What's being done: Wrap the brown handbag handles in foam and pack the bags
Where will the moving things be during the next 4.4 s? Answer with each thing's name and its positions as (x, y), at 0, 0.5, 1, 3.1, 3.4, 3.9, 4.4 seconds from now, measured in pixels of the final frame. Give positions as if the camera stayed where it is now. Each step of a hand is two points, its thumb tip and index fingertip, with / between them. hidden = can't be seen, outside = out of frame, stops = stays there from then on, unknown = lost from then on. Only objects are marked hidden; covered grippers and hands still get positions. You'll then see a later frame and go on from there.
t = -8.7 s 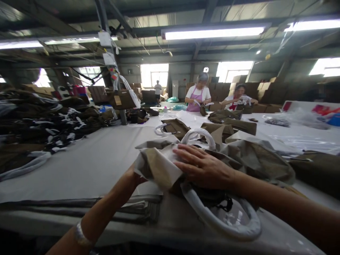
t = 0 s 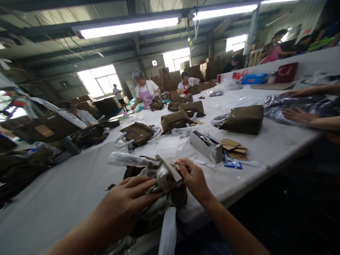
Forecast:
brown handbag with foam-wrapped handles: (149, 198) (150, 199) (153, 199) (174, 199) (173, 196) (158, 200) (152, 205)
right hand: (178, 162)/(175, 164) (176, 160)/(169, 164) (151, 171)/(149, 167) (178, 168)/(167, 168) (189, 161)/(178, 160) (195, 156)/(187, 154) (189, 150)/(185, 144)

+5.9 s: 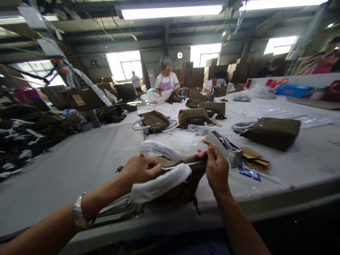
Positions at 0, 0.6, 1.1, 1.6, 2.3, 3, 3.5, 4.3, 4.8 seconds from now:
brown handbag with foam-wrapped handles: (167, 184) (168, 186) (172, 185) (177, 183) (177, 183) (175, 180) (174, 178) (180, 187) (172, 184)
right hand: (210, 146)/(203, 140) (204, 151)/(197, 143) (214, 153)/(208, 146) (214, 183)/(227, 160) (216, 174)/(225, 160) unknown

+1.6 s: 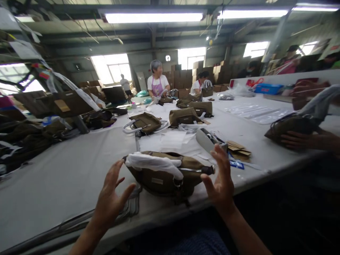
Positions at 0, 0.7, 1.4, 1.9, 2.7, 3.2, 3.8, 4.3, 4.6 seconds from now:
brown handbag with foam-wrapped handles: (167, 177) (167, 177) (166, 175) (165, 174) (168, 179) (159, 176) (153, 180) (157, 177) (154, 180)
left hand: (132, 180)/(121, 161) (131, 141)/(141, 141) unknown
right hand: (200, 173)/(210, 151) (203, 166)/(210, 153) unknown

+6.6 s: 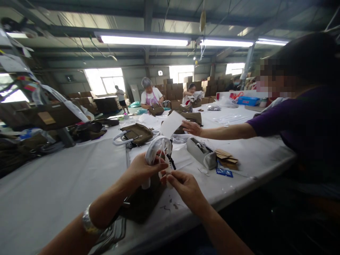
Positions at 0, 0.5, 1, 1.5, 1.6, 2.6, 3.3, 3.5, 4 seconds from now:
brown handbag with foam-wrapped handles: (143, 195) (143, 194) (143, 193) (144, 194) (143, 194) (143, 193) (150, 183) (151, 179) (157, 183)
white serrated plastic tie: (165, 166) (163, 170) (167, 178) (160, 169) (161, 169) (162, 176) (159, 171) (156, 169) hidden
left hand: (170, 165)/(164, 165) (168, 168)/(165, 157) (163, 162)/(162, 160) (164, 162)/(161, 160) (162, 161)/(160, 160) (163, 163)/(158, 168) (163, 161)/(158, 167) (160, 158)/(155, 165) (169, 167)/(165, 172)
right hand: (167, 176)/(160, 176) (164, 178)/(164, 181) (177, 163)/(175, 167) (159, 174)/(158, 174) (163, 170)/(161, 172) (160, 167)/(162, 164) (171, 152)/(168, 156) (181, 154)/(178, 151) (166, 157)/(162, 157)

